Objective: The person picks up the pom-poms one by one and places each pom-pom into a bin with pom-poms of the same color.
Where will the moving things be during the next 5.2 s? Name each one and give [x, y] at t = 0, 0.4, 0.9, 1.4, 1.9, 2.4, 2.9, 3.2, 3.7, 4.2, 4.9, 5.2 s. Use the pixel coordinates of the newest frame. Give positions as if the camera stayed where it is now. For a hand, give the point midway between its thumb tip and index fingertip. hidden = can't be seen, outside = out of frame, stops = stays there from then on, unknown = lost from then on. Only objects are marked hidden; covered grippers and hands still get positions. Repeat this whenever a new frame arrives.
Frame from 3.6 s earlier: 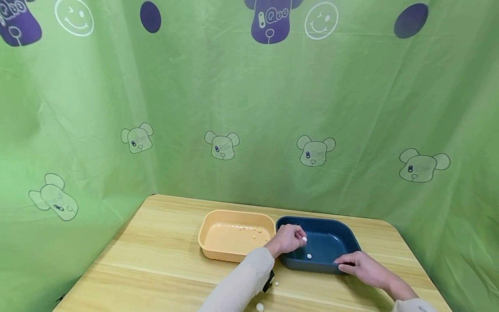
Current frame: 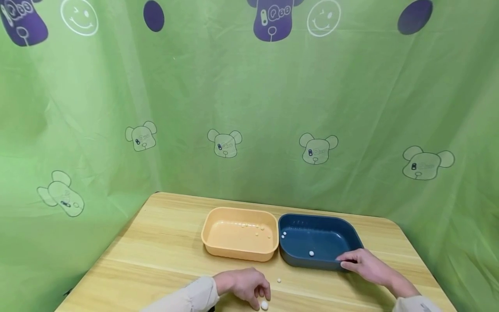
large white pom-pom: [264, 305] [264, 305] [266, 304] [270, 296] [274, 286] [281, 271] [286, 263] [288, 259] [293, 253] [296, 248] [300, 245] [300, 244]
left hand: [274, 301] [275, 303] [277, 303] [281, 297] [285, 286] [293, 273] [298, 264] [299, 261] [304, 255] [308, 250] [312, 247] [312, 246]

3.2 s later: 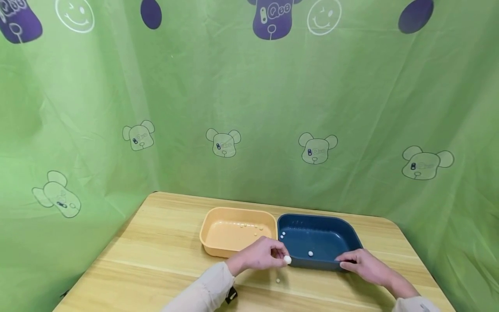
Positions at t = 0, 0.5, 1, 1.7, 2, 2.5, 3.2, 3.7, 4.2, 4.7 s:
large white pom-pom: [288, 259] [292, 254] [296, 249] [300, 245] [299, 244] [301, 243] [305, 242] stops
left hand: [299, 261] [304, 256] [307, 250] [312, 247] [311, 246] [312, 246] [316, 244] [320, 244] [319, 240] [319, 237]

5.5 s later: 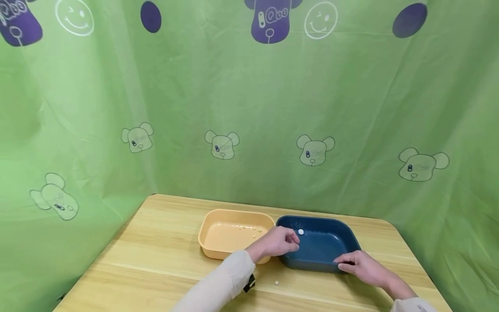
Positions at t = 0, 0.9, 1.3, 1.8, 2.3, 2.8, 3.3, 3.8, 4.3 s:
tiny white pom-pom: [276, 283] [276, 283] [276, 283] [276, 283] [277, 282] [276, 283] [280, 288] [287, 288] [291, 282]
left hand: [310, 246] [293, 275] [290, 277] [289, 279] [288, 282] [288, 284] [291, 289] [298, 289] [303, 284]

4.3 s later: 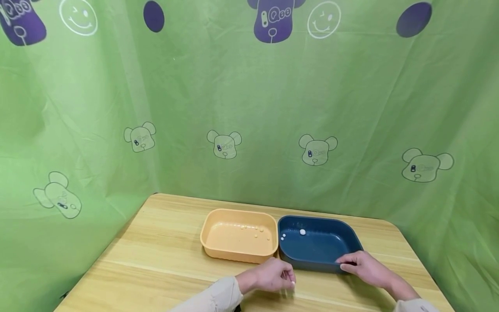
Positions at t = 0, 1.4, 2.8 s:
tiny white pom-pom: [293, 283] [301, 244] [310, 239]
left hand: [305, 284] [313, 246] [323, 239]

